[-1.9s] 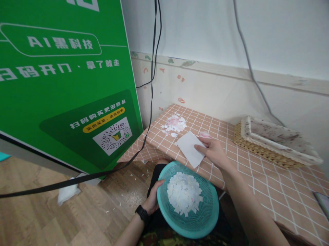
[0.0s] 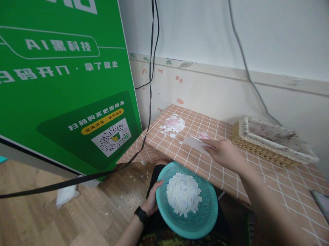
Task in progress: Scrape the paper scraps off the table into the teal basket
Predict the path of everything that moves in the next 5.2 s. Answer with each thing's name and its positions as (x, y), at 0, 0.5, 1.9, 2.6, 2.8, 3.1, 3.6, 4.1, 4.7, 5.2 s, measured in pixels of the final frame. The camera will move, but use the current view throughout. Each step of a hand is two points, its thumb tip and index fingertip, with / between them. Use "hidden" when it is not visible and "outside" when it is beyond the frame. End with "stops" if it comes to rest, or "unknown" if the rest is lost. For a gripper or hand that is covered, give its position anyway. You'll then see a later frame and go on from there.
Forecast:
white plastic scraper card: (198, 145) (193, 144) (192, 146) (191, 142) (191, 142) (191, 140) (192, 143) (189, 144) (195, 156) (190, 155)
right hand: (208, 146)/(200, 140) (199, 143)/(191, 135) (198, 144)/(198, 135) (200, 141)/(193, 133) (201, 141)/(192, 133) (200, 139)/(191, 131) (205, 144)/(192, 136) (203, 141)/(191, 141) (202, 153)/(199, 143) (195, 153)/(195, 143)

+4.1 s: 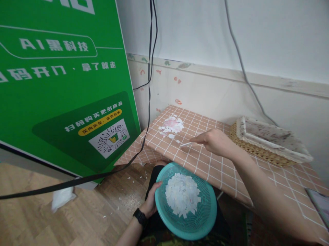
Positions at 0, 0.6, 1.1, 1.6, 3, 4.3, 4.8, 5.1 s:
white plastic scraper card: (188, 144) (194, 157) (188, 155) (193, 153) (189, 139) (198, 139) (189, 139) (185, 137)
right hand: (201, 141)/(190, 142) (201, 153)/(197, 144) (194, 154)/(193, 144) (199, 152)/(199, 142) (197, 140)/(191, 131) (202, 136)/(197, 132) (196, 135)/(191, 131) (192, 133)/(188, 130)

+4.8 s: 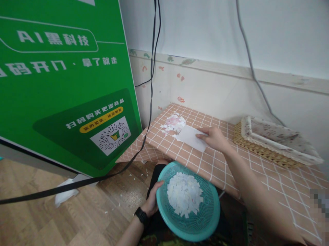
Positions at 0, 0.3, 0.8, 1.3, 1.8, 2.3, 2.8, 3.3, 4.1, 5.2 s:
teal plastic basket: (188, 202) (188, 201) (188, 201) (188, 201) (188, 202) (186, 200) (173, 193) (173, 191) (171, 190) (168, 186)
white plastic scraper card: (192, 138) (189, 136) (195, 134) (185, 135) (196, 134) (203, 143) (199, 146) (198, 139) (196, 141) (195, 136)
left hand: (162, 181)/(169, 184) (163, 181)/(170, 184) (163, 181)/(170, 185) (163, 181)/(169, 184) (163, 181)/(169, 185) (162, 180)/(167, 182) (150, 173)/(154, 174) (149, 169)/(153, 170) (147, 168)/(150, 170) (144, 165)/(149, 166)
right hand: (199, 134)/(194, 130) (196, 132)/(191, 128) (200, 131)/(197, 127) (191, 131)/(187, 128) (202, 130)/(199, 126) (209, 139)/(205, 135) (205, 142)/(200, 138) (203, 137)/(200, 133) (202, 137)/(197, 134) (200, 132)/(196, 130)

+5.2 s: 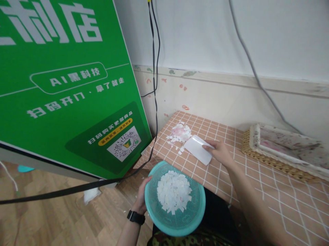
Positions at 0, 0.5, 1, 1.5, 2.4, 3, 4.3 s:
teal plastic basket: (175, 199) (173, 198) (172, 197) (172, 197) (170, 195) stops
white plastic scraper card: (198, 150) (194, 154) (191, 147) (185, 162) (179, 142) (179, 142) (180, 149)
left hand: (153, 178)/(157, 179) (152, 177)/(157, 179) (150, 178)/(154, 179) (151, 178)/(154, 179) (148, 178)/(150, 179) stops
right hand: (203, 146)/(199, 143) (199, 148)/(195, 145) (196, 143)/(193, 139) (190, 156)/(184, 153) (186, 141)/(179, 138) (188, 142)/(182, 139) (190, 149)/(183, 147)

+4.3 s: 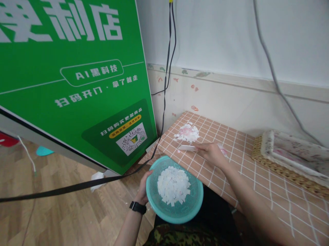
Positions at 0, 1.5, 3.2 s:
teal plastic basket: (174, 190) (186, 198) (194, 198)
white plastic scraper card: (188, 148) (195, 139) (198, 136)
left hand: (154, 172)/(157, 174) (165, 179)/(167, 182) (172, 177)/(174, 174)
right hand: (198, 149)/(191, 146) (203, 137)/(197, 135) (205, 135)/(199, 132)

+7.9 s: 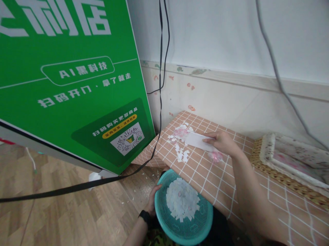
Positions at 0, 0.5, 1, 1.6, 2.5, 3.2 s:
teal plastic basket: hidden (183, 210) (180, 212) (180, 214) (179, 214) (176, 206)
white plastic scraper card: (200, 141) (201, 159) (201, 169) (202, 165) (205, 177) (196, 174)
right hand: (206, 140)/(200, 136) (210, 158)/(204, 155) (214, 173)/(207, 168) (214, 171)/(206, 164) (217, 182)/(209, 173) (206, 179)/(201, 170)

